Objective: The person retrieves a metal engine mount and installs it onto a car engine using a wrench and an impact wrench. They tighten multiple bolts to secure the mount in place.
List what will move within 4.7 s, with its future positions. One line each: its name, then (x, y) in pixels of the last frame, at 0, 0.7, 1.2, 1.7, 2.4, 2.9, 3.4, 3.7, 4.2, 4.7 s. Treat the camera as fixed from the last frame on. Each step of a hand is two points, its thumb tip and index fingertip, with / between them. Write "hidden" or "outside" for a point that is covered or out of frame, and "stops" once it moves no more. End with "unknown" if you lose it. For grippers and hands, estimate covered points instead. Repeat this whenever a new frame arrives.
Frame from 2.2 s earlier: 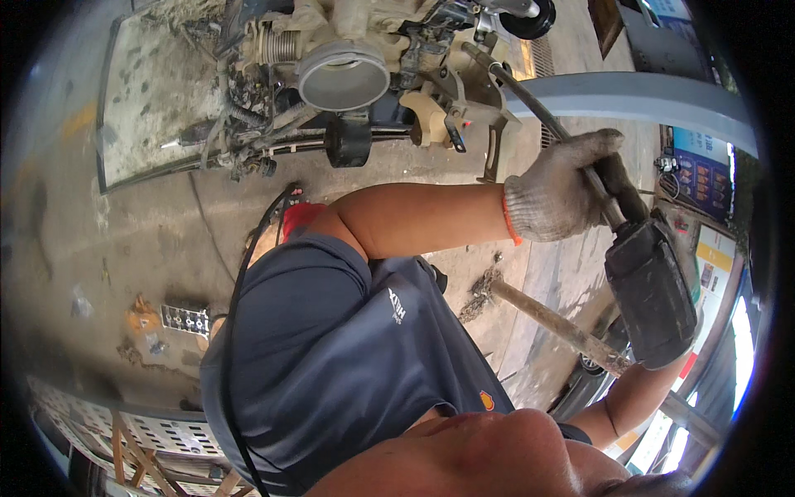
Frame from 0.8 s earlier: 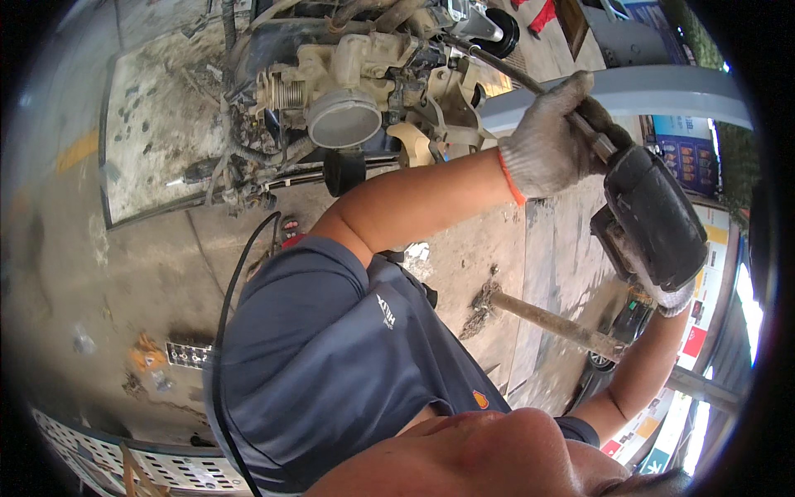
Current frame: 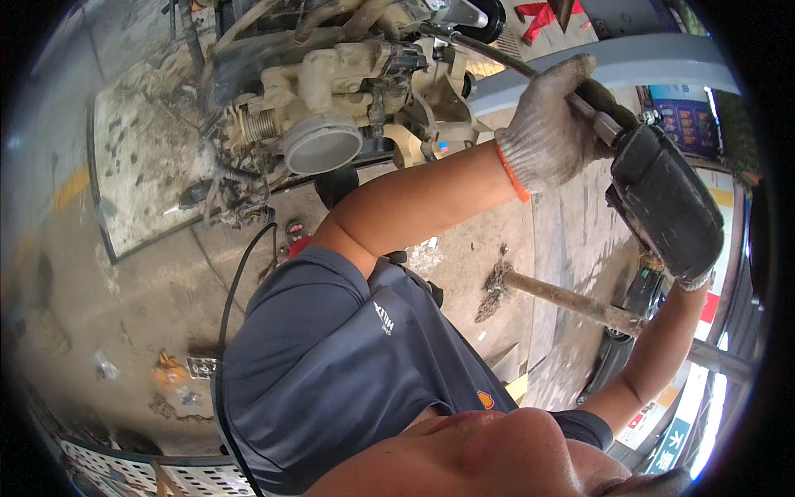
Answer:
black cordless impact wrench with long extension: (662, 196) (648, 213) (643, 212) (661, 177) (648, 229) (645, 199) (668, 181) (650, 203) (634, 205) (627, 198)
left hand: (581, 57)/(598, 95) (586, 82)/(600, 117) (569, 67)/(592, 103) (565, 34)/(583, 73) (589, 86)/(591, 122) (573, 64)/(583, 112) (568, 47)/(595, 84) (573, 58)/(593, 93) (580, 81)/(580, 113) (552, 55)/(559, 94)
right hand: (639, 219)/(646, 175) (612, 246)/(627, 203) (615, 250)/(619, 200) (627, 229)/(629, 179) (623, 249)/(634, 204) (630, 226)/(631, 180) (646, 210)/(651, 170) (610, 237)/(619, 181) (595, 245)/(607, 203) (589, 239)/(597, 193)

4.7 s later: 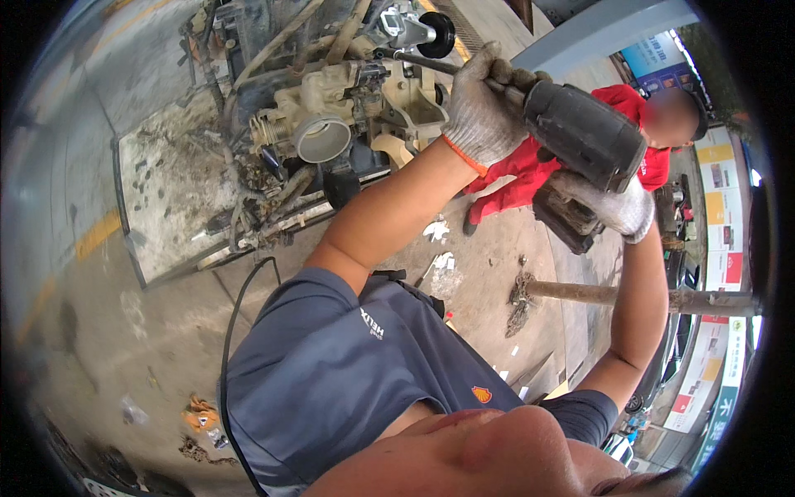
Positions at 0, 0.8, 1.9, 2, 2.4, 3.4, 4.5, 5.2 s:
black cordless impact wrench with long extension: (581, 134) (583, 165) (587, 196) (571, 225) (542, 266) (443, 318) (479, 311) (544, 293)
left hand: (484, 44)/(495, 70) (509, 68)/(519, 100) (522, 97)/(533, 127) (535, 128)/(544, 163) (558, 216)/(553, 242) (349, 319)/(339, 321) (419, 208)/(424, 210) (495, 120)/(494, 123)
right hand: (562, 182)/(556, 141) (564, 213)/(564, 170) (568, 220)/(570, 184) (539, 233)/(546, 201) (554, 250)/(550, 246) (425, 318)/(423, 315) (460, 315)/(456, 305) (515, 293)/(515, 279)

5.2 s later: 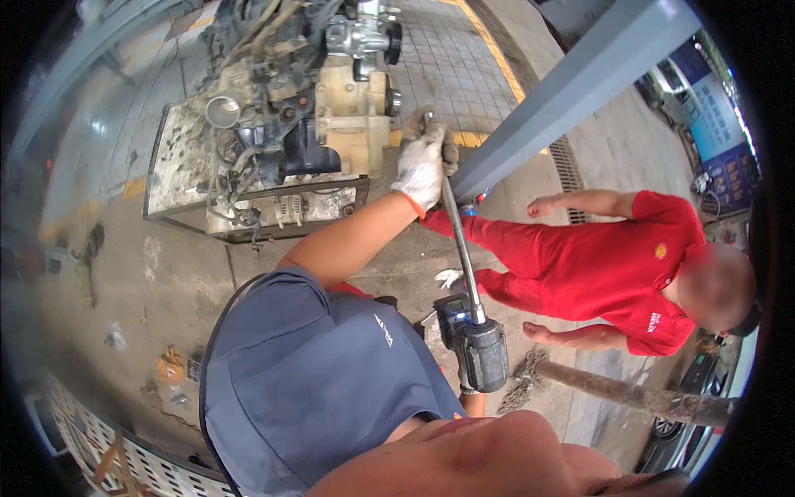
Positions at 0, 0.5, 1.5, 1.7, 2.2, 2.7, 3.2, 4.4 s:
black cordless impact wrench with long extension: (479, 348) (486, 353) (576, 110) (595, 155) (594, 165) (562, 132) (544, 152) (386, 324)
left hand: (438, 122)/(441, 128) (392, 100)/(404, 111) (373, 81)/(386, 79) (377, 80)/(393, 81) (387, 85)/(400, 84) (346, 82)/(358, 75) (338, 84)/(353, 75) (387, 306)/(392, 306)
right hand: (456, 343)/(462, 326) (492, 325)/(492, 296) (574, 155)/(575, 124) (665, 167)/(670, 147) (702, 208)/(708, 203) (549, 158)/(551, 151) (516, 149)/(522, 137) (355, 332)/(371, 322)

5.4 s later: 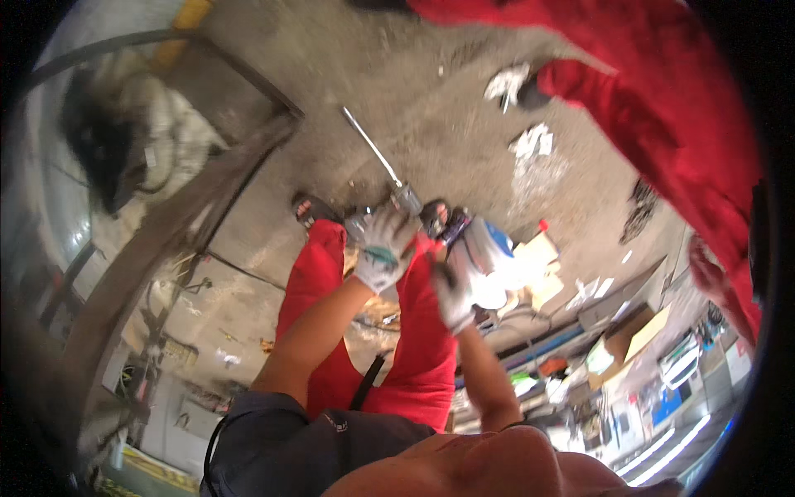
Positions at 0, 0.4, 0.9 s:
black-handled ratchet wrench with extension: (442, 267) outside hidden
left hand: (411, 237)/(411, 210) outside/(378, 483) unknown
right hand: (442, 263)/(444, 255) outside unknown

